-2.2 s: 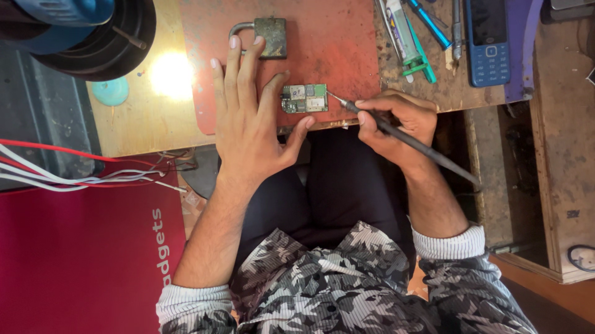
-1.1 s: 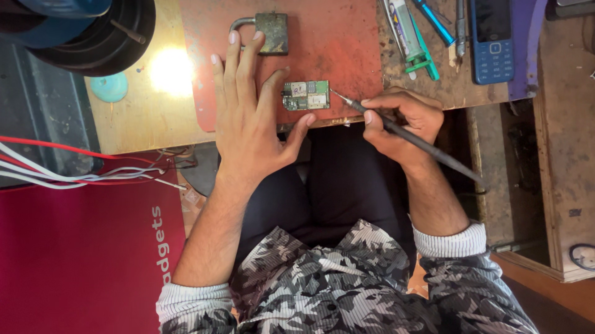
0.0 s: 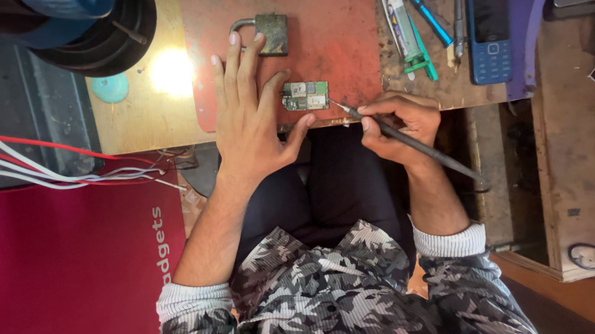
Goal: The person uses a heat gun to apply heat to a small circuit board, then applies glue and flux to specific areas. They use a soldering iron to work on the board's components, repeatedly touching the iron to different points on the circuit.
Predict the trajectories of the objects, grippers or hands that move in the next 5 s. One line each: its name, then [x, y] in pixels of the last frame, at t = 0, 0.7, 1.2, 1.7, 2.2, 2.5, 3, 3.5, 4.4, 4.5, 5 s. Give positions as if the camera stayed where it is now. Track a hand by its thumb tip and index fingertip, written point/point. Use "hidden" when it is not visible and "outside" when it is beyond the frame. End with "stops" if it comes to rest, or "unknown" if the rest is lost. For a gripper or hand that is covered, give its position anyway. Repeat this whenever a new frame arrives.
black soldering iron: [406, 139] [410, 142] [411, 140] [409, 139] [438, 127] [424, 133] [412, 133] stops
right hand: [365, 118]/[366, 107] [363, 118]/[365, 108] [362, 116]/[365, 104] [361, 114]/[364, 102] [403, 94]/[406, 90] [385, 103]/[387, 97] [365, 109]/[368, 98] stops

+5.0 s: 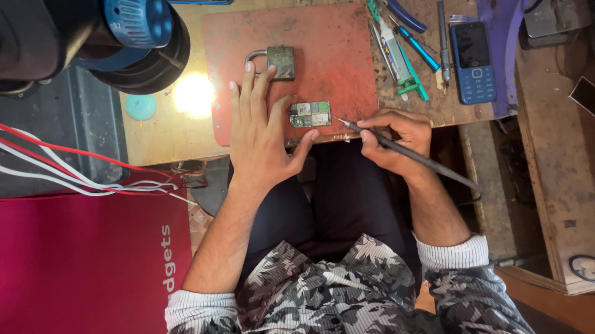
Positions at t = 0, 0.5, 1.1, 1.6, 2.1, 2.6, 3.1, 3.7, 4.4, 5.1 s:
black soldering iron: [405, 151] [406, 151] [408, 151] [415, 142] [412, 139] [412, 138] [412, 137] [412, 137] [411, 136] [415, 134]
right hand: [360, 130]/[360, 119] [361, 132]/[362, 121] [366, 131]/[367, 121] [376, 124]/[377, 115] [378, 121]/[380, 114] [379, 121]/[380, 114] [380, 120]/[381, 113] [380, 120]/[381, 114] [382, 120]/[381, 114] [388, 116]/[388, 112]

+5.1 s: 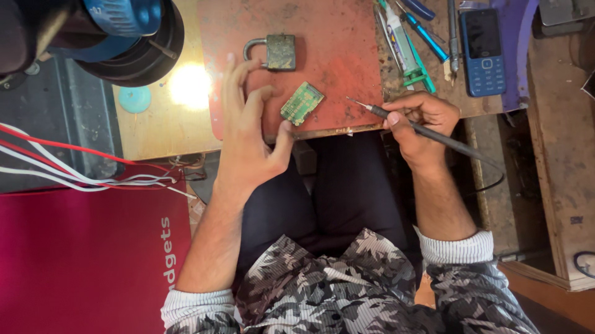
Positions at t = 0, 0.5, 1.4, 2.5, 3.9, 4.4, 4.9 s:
small green circuit board: [302, 103] [303, 105] [306, 105] [311, 114] [314, 105] stops
black soldering iron: [418, 128] [416, 128] [418, 128] [406, 141] [411, 144] [402, 150] [400, 150]
left hand: [285, 128]/[280, 98] [298, 124]/[282, 101] [289, 130]/[288, 106] [303, 127]/[296, 102] [305, 133]/[296, 109] [305, 129]/[299, 96] [305, 128]/[300, 98]
right hand: [391, 110]/[390, 105] [389, 111]/[388, 106] [391, 110]/[391, 106] [368, 125]/[368, 116] [373, 129]/[374, 120] [361, 138]/[361, 129] [358, 140]/[357, 129]

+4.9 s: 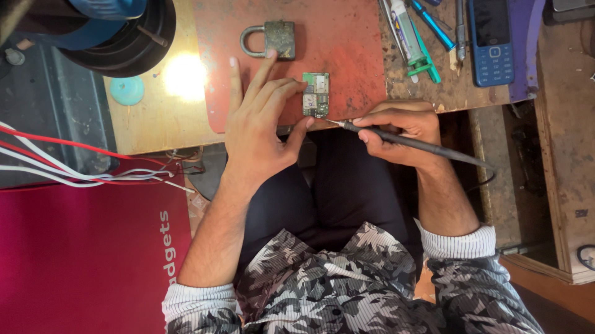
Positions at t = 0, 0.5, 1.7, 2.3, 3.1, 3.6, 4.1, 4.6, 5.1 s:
left hand: [306, 119]/[301, 87] [307, 118]/[301, 89] [305, 119]/[302, 89] [306, 119]/[301, 89] [306, 119]/[302, 88] [306, 121]/[303, 92] [307, 121]/[299, 99] stops

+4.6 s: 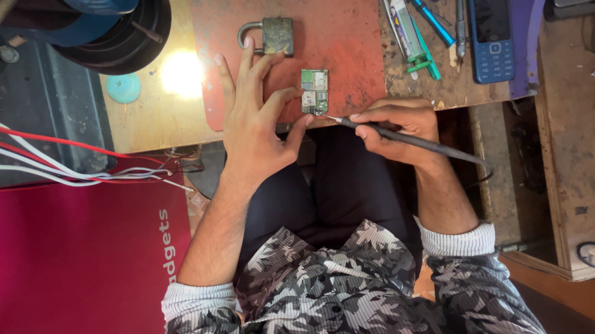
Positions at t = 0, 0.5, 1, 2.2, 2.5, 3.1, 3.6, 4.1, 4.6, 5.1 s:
black soldering iron: [403, 137] [403, 138] [403, 137] [402, 137] [402, 137] [405, 138] [402, 138] [404, 139] [404, 139] [419, 133]
right hand: [360, 128]/[358, 116] [361, 126]/[360, 116] [360, 127]/[358, 116] [360, 128]/[358, 115] [360, 127]/[357, 116] [362, 126]/[361, 117] [360, 129]/[358, 117] [360, 130]/[357, 117] [363, 129]/[360, 118] [380, 101]/[383, 90]

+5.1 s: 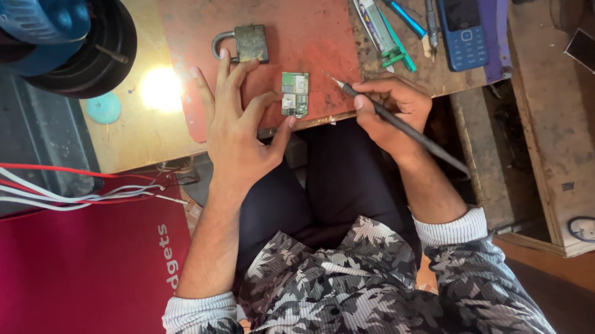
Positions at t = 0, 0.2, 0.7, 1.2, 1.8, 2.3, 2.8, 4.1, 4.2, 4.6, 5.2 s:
black soldering iron: [400, 124] [399, 126] [411, 108] [422, 124] [391, 132] [396, 126] [401, 124] [401, 116] stops
right hand: [358, 96]/[360, 85] [358, 94]/[361, 79] [373, 86]/[374, 84] [378, 95]/[376, 82] [349, 115]/[350, 101] [355, 106]/[357, 95] [362, 102]/[366, 92] [363, 94]/[366, 85] stops

